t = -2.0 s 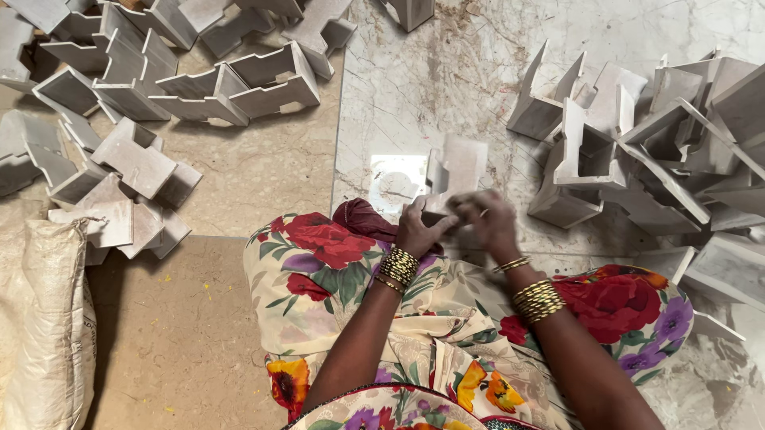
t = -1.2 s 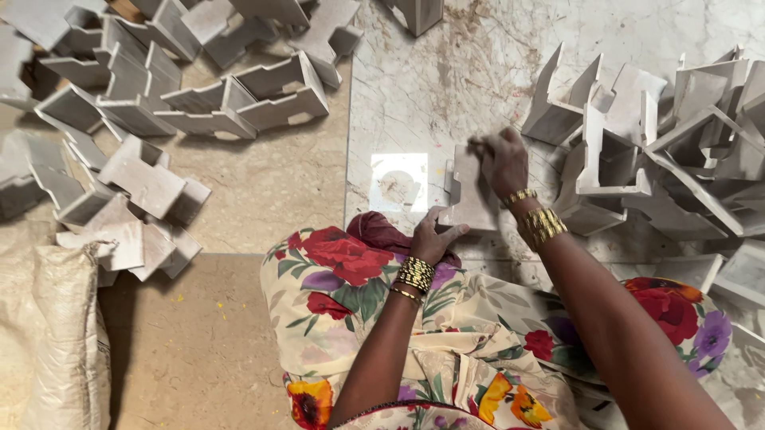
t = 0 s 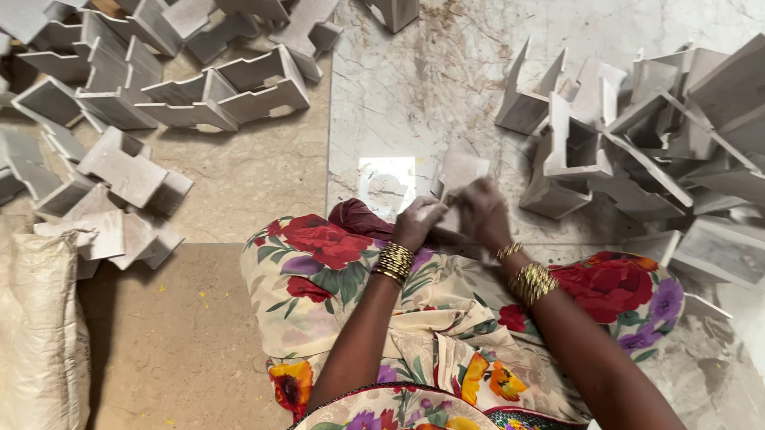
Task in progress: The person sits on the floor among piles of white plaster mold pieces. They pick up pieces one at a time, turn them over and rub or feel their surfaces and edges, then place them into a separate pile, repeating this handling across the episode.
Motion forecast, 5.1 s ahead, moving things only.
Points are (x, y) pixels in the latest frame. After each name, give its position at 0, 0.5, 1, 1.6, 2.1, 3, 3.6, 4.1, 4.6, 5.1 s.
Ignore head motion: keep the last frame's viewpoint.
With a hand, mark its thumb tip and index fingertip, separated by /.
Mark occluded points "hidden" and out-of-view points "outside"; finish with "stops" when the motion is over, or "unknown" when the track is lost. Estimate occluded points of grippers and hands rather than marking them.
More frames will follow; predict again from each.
white U-shaped notched piece: (459, 191) (455, 194) (449, 198) (439, 189) (449, 180) (444, 183) (449, 183) (433, 181) (436, 177) (441, 182)
small folded piece of sandpaper: (455, 199) (449, 223) (470, 188) (447, 148) (425, 182) (470, 142) (473, 205) (437, 210) (429, 216) (431, 135)
left hand: (440, 209)/(437, 207) (435, 197)/(435, 203) (414, 185)/(410, 192) (452, 221)/(417, 182) (452, 219)/(415, 177) (449, 217)/(433, 200) (446, 216)/(434, 202) (443, 220)/(422, 193) (439, 219)/(425, 184) (449, 221)/(424, 190)
right hand: (457, 194)/(455, 196) (457, 216)/(455, 216) (473, 188)/(472, 185) (446, 153)/(435, 148) (433, 188)/(424, 181) (479, 144)/(465, 136) (475, 203)/(468, 196) (440, 216)/(434, 206) (431, 221)/(426, 206) (431, 132)/(428, 129)

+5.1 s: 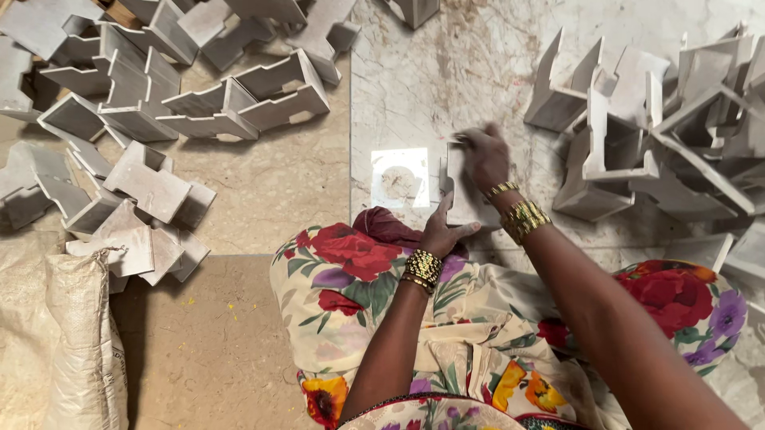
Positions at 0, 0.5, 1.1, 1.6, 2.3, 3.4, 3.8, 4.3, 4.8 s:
white U-shaped notched piece: (469, 186) (470, 183) (444, 178) (469, 178) (484, 200) (474, 181) (476, 193) (498, 204) (452, 185)
small folded piece of sandpaper: (460, 140) (458, 217) (477, 211) (485, 209) (524, 153) (458, 219) (454, 242) (462, 220) (471, 199)
left hand: (479, 227)/(450, 194) (476, 226)/(460, 192) (455, 204)/(454, 195) (441, 194)/(437, 187) (475, 219)/(449, 193) (425, 190)/(446, 187) (455, 195)/(441, 179) (479, 210)/(458, 174) (455, 194)/(434, 199)
right hand: (461, 137)/(457, 133) (467, 217)/(458, 206) (483, 219)/(482, 207) (487, 208)/(483, 204) (522, 155)/(517, 145) (468, 220)/(454, 209) (468, 250)/(450, 243) (469, 259)/(454, 246) (482, 206)/(473, 193)

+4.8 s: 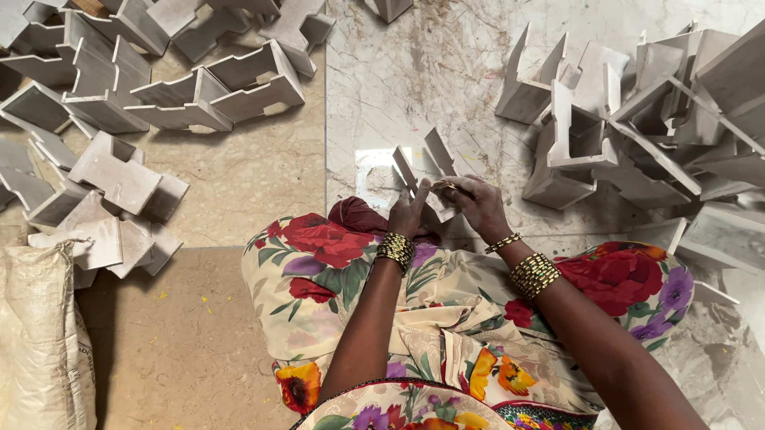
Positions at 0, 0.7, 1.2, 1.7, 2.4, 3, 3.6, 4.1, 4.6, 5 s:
white U-shaped notched piece: (426, 176) (434, 176) (439, 179) (440, 176) (442, 183) (450, 185) (450, 184) (443, 184) (445, 184) (443, 193)
small folded piece of sandpaper: (442, 188) (464, 177) (468, 188) (425, 205) (466, 138) (476, 155) (464, 202) (470, 199) (422, 173) (445, 168)
left hand: (428, 184)/(409, 190) (452, 213)/(439, 203) (456, 215)/(433, 205) (442, 194)/(434, 192) (464, 224)/(455, 212) (465, 227)/(457, 214) (435, 191)/(421, 178) (460, 214)/(409, 163) (453, 213)/(416, 162) (453, 214)/(423, 161)
right hand: (453, 194)/(444, 182) (470, 175)/(462, 165) (470, 182)/(466, 185) (435, 208)/(434, 202) (470, 140)/(462, 133) (476, 171)/(466, 161) (464, 196)/(458, 190) (476, 199)/(471, 196) (432, 177)/(424, 172) (454, 173)/(444, 169)

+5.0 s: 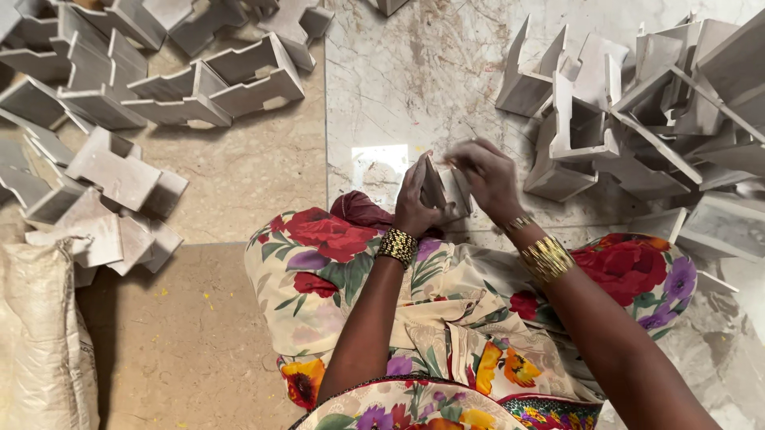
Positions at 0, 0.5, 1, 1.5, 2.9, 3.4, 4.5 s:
white U-shaped notched piece: (445, 186) (454, 186) (456, 182) (448, 180) (585, 62) stops
white U-shaped notched piece: (256, 78) (256, 78) (256, 78) (256, 78) (256, 78) (256, 78) (405, 136)
small folded piece of sandpaper: (449, 160) (486, 156) (504, 181) (482, 175) (544, 70) (338, 90) hidden
left hand: (456, 207)/(426, 154) (452, 209)/(429, 153) (456, 209)/(426, 153) (465, 206)/(416, 152) (534, 141)/(519, 100) (349, 119)/(332, 90) (361, 124)/(359, 124)
right hand: (458, 165)/(448, 161) (491, 159)/(481, 159) (517, 182)/(498, 177) (478, 172)/(481, 152) (547, 89)/(541, 77) (355, 108)/(335, 93) (410, 145)/(404, 133)

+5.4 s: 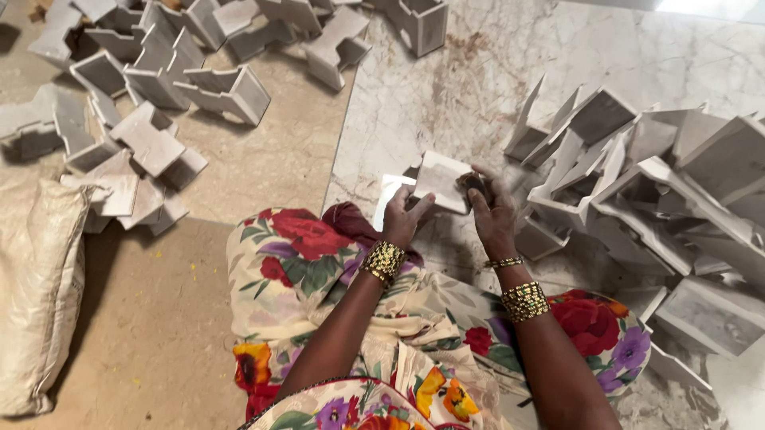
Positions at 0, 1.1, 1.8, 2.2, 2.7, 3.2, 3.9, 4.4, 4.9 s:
white U-shaped notched piece: (442, 184) (444, 193) (435, 196) (437, 203) (431, 190) (442, 199) (444, 200) (452, 215) (457, 204)
small folded piece of sandpaper: (471, 184) (438, 203) (436, 197) (446, 196) (475, 196) (437, 195) (465, 232) (434, 171) (434, 233)
left hand: (433, 194)/(425, 192) (443, 220)/(435, 187) (452, 221)/(435, 204) (457, 233)/(449, 217) (437, 227)/(421, 203) (438, 239)/(424, 213) (440, 238)/(430, 209) (446, 248)/(437, 222) (444, 242)/(438, 219)
right hand: (473, 189)/(476, 166) (453, 200)/(455, 199) (453, 193)/(450, 194) (458, 195)/(457, 188) (472, 200)/(476, 202) (439, 193)/(433, 196) (460, 233)/(456, 228) (434, 169)/(428, 168) (436, 229)/(431, 224)

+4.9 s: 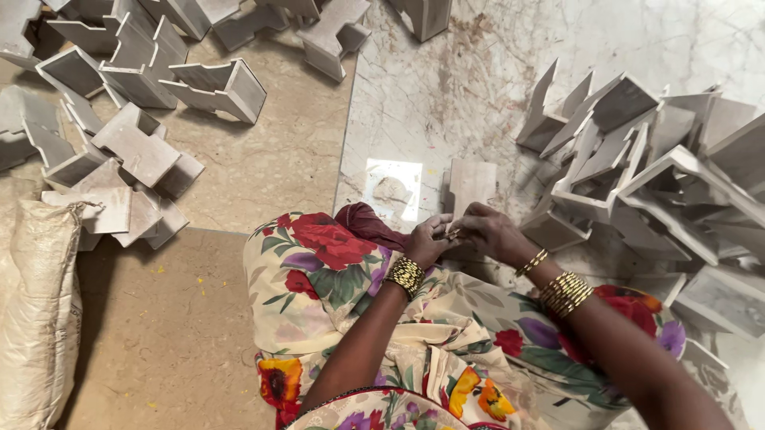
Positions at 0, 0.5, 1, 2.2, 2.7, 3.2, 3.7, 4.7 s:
white U-shaped notched piece: (470, 197) (467, 209) (460, 215) (462, 210) (464, 207) (465, 209) (471, 215) (478, 211)
small folded piece of sandpaper: (455, 233) (484, 203) (499, 183) (505, 193) (486, 190) (492, 195) (485, 170) (446, 209)
left hand: (464, 240)/(453, 214) (449, 225)/(447, 208) (431, 206)/(435, 210) (474, 249)/(467, 213) (468, 245)/(429, 190) (467, 251)/(434, 197) (469, 260)/(448, 204) (473, 252)/(442, 203)
right hand: (458, 228)/(452, 223) (490, 199)/(481, 195) (494, 182)/(492, 169) (513, 189)/(511, 181) (485, 194)/(479, 187) (494, 199)/(489, 204) (484, 180)/(481, 171) (456, 204)/(451, 199)

